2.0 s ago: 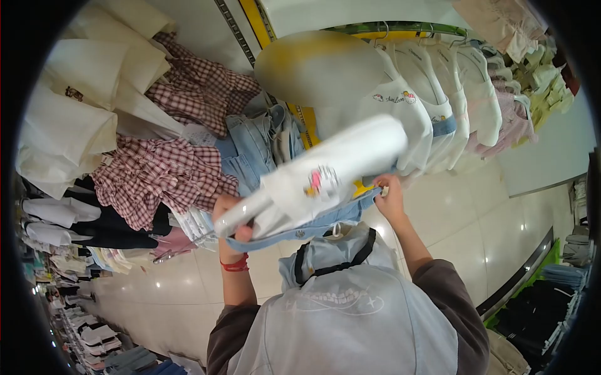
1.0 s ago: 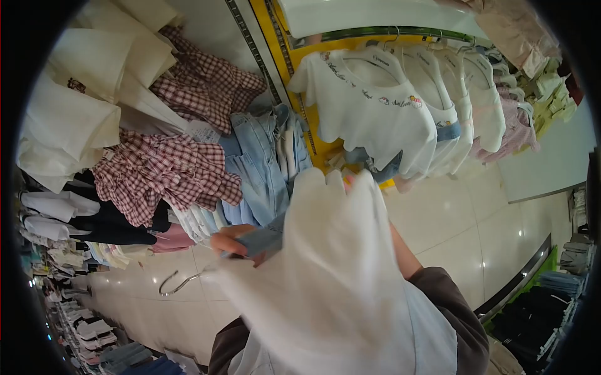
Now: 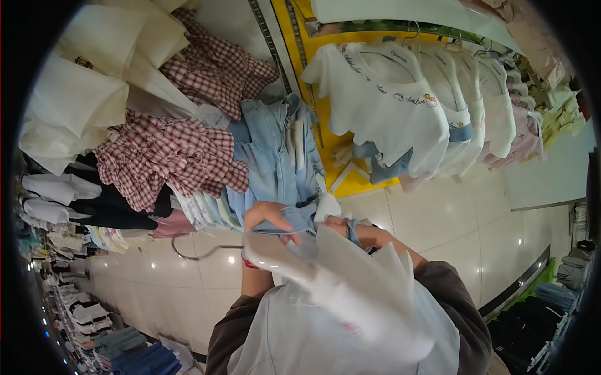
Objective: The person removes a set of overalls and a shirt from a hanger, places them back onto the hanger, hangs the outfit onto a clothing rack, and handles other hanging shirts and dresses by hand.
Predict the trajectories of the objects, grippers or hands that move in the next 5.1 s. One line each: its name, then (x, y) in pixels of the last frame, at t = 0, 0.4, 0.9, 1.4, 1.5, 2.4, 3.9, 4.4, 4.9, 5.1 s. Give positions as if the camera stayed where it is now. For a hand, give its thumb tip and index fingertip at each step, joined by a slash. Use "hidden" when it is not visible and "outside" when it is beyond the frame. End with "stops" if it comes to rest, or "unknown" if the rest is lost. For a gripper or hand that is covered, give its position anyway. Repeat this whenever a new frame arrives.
white printed shirt on hanger: (357, 291) (370, 253) (377, 273) (361, 269) (365, 285) (359, 290) (324, 187) (332, 192) (340, 170) (352, 164)
light blue denim overall top: (300, 223) (303, 218) (316, 207) (290, 216) (288, 225) (288, 225) (318, 225) (327, 212) (323, 200) (329, 193)
left hand: (281, 271)/(288, 240) (297, 252)/(292, 238) (284, 277)/(302, 222) (242, 295)/(254, 242) (241, 301)/(258, 248) (237, 310)/(244, 258) (267, 216)/(242, 199) (315, 202)/(294, 188) (333, 181)/(317, 161) (317, 172)/(306, 148)
right hand: (334, 247)/(315, 221) (354, 195)/(355, 166) (366, 248)/(354, 210) (346, 242)/(321, 210) (332, 260)/(303, 236) (333, 238)/(318, 227) (392, 197)/(385, 205) (353, 217)/(341, 192) (341, 182)/(340, 159) (349, 168)/(350, 146)

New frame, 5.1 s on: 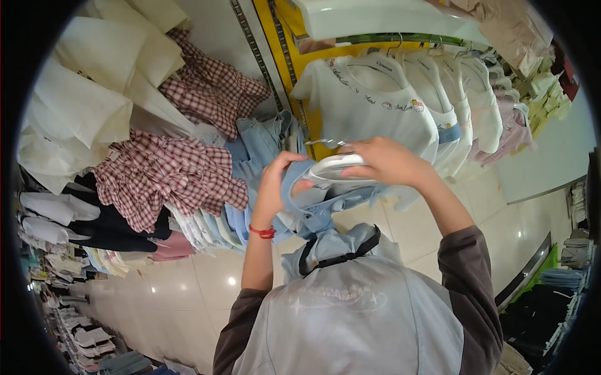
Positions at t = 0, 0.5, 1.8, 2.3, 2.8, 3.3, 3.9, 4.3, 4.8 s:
white printed shirt on hanger: (347, 173) (354, 165) (411, 154) (371, 147) (344, 132) (351, 134) stops
light blue denim overall top: (329, 202) (348, 201) (385, 182) (357, 177) (327, 154) (335, 124) stops
light blue denim overall top: (263, 145) (263, 145) (263, 145) (263, 145) (263, 145) (263, 185) (277, 209) (295, 206) (394, 213)
left hand: (315, 182)/(303, 161) (296, 181)/(288, 154) (331, 177)/(327, 165) (390, 228)/(378, 228) (306, 190)/(297, 180) (250, 154)/(230, 164) (292, 255)/(280, 214) (305, 219)/(283, 190) (348, 195)/(365, 188)
right hand: (346, 177)/(345, 156) (369, 146)/(371, 134) (440, 127)/(430, 121) (375, 82)/(369, 84) (339, 61)/(337, 66) (360, 104)/(369, 82) (297, 183)/(292, 180) (336, 204)/(330, 192) (394, 191)/(382, 176)

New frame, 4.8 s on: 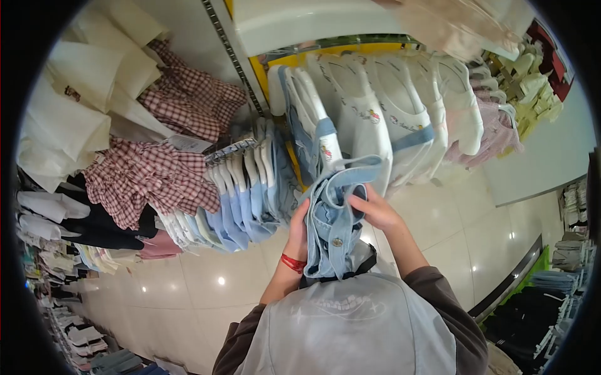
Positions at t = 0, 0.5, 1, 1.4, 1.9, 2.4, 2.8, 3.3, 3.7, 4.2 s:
light blue denim overall top: (333, 216) (411, 212) (452, 213) (449, 222) (420, 228) (386, 251) (369, 261) (381, 241) (377, 228) (437, 241)
white printed shirt on hanger: (357, 117) (357, 117) (357, 117) (357, 117) (357, 117) (366, 135) (390, 137) (422, 142) (464, 207) (422, 226)
left hand: (307, 197)/(326, 190) (377, 206)/(375, 187) (398, 207)/(389, 180) (373, 217)/(370, 216) (346, 235)/(346, 226) (355, 252)/(342, 243) (333, 248)/(322, 253) (347, 236)/(339, 221) (366, 238)/(350, 200) (429, 233)/(418, 208)
right hand: (353, 193)/(344, 178) (429, 187)/(425, 177) (482, 175)/(478, 172) (494, 178)/(489, 181) (464, 207)/(454, 194) (359, 100)/(370, 71) (399, 85)/(404, 72) (432, 121)/(426, 100) (514, 198)/(515, 179) (428, 224)/(430, 210)

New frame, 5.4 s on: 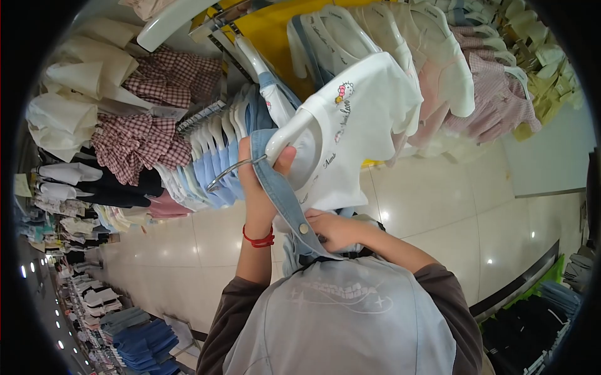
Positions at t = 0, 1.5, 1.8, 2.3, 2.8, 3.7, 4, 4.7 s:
light blue denim overall top: (296, 220) (279, 217) (284, 237) (279, 236) (278, 239) (254, 210) (238, 217) (228, 223)
white printed shirt on hanger: (343, 131) (233, 135) (268, 135) (300, 132) (307, 124) (265, 127) (290, 135) (330, 156)
left hand: (290, 147)/(275, 141) (177, 208)/(189, 176) (180, 217)/(206, 181) (206, 192)/(213, 164) (194, 208)/(222, 162) (178, 171)/(190, 138) (174, 165)/(204, 134) (197, 168)/(248, 152)
right hand: (318, 246)/(301, 237) (357, 199)/(352, 189) (340, 215)/(342, 172) (352, 147)/(340, 140) (306, 210)/(300, 170) (364, 163)/(361, 133) (385, 191)/(370, 142) (320, 261)/(307, 242)

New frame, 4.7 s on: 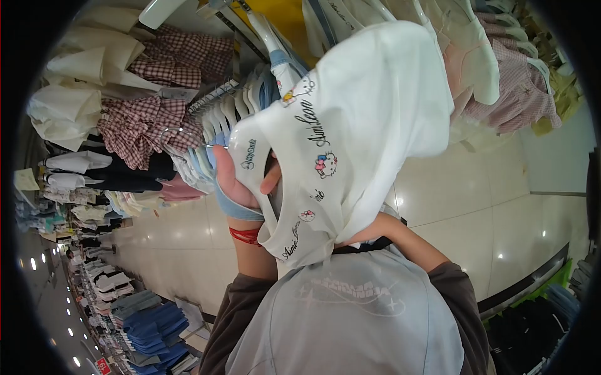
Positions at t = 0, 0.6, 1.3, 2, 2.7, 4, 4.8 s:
light blue denim overall top: (239, 208) (234, 187) (297, 185) (286, 173) (285, 186) (293, 179) (292, 215)
white printed shirt on hanger: (352, 136) (334, 147) (368, 135) (402, 135) (368, 162) (291, 99) (259, 114)
left hand: (205, 148)/(263, 129) (218, 130)/(249, 120) (259, 103)/(290, 87) (257, 81)/(300, 66) (255, 79)/(308, 72) (245, 89)/(234, 81) (193, 111)/(207, 93)
right hand: (337, 249)/(325, 228) (388, 265)/(374, 243) (372, 130)/(371, 118) (346, 140)/(348, 122) (325, 195)/(320, 164) (363, 204)/(341, 181) (383, 226)/(378, 221)

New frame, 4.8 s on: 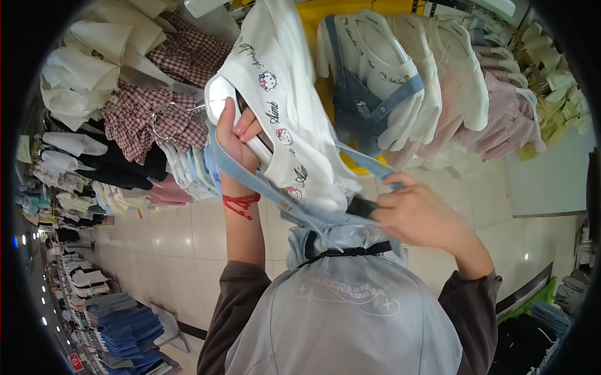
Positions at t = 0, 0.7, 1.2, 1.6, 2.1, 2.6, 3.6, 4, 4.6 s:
light blue denim overall top: (310, 211) (311, 169) (310, 213) (321, 206) (333, 186) (343, 194) (367, 192) (391, 186) (381, 156)
white printed shirt on hanger: (286, 117) (361, 196) (334, 170) (338, 184) (341, 163) (370, 170) (373, 177) (395, 148) (402, 150)
left hand: (225, 104)/(241, 89) (229, 210)/(253, 184) (258, 194)/(244, 174) (286, 198)/(269, 182) (316, 185)/(295, 169) (344, 177)/(332, 144) (340, 173)/(348, 167) (308, 142)/(314, 136) (419, 201)/(402, 178)
right hand: (386, 228)/(381, 223) (419, 163)/(422, 140) (410, 186)/(417, 150) (420, 156)/(417, 135) (362, 197)/(368, 150) (356, 178)/(366, 155) (399, 171)/(410, 144) (430, 118)/(441, 109) (403, 107)/(399, 95)

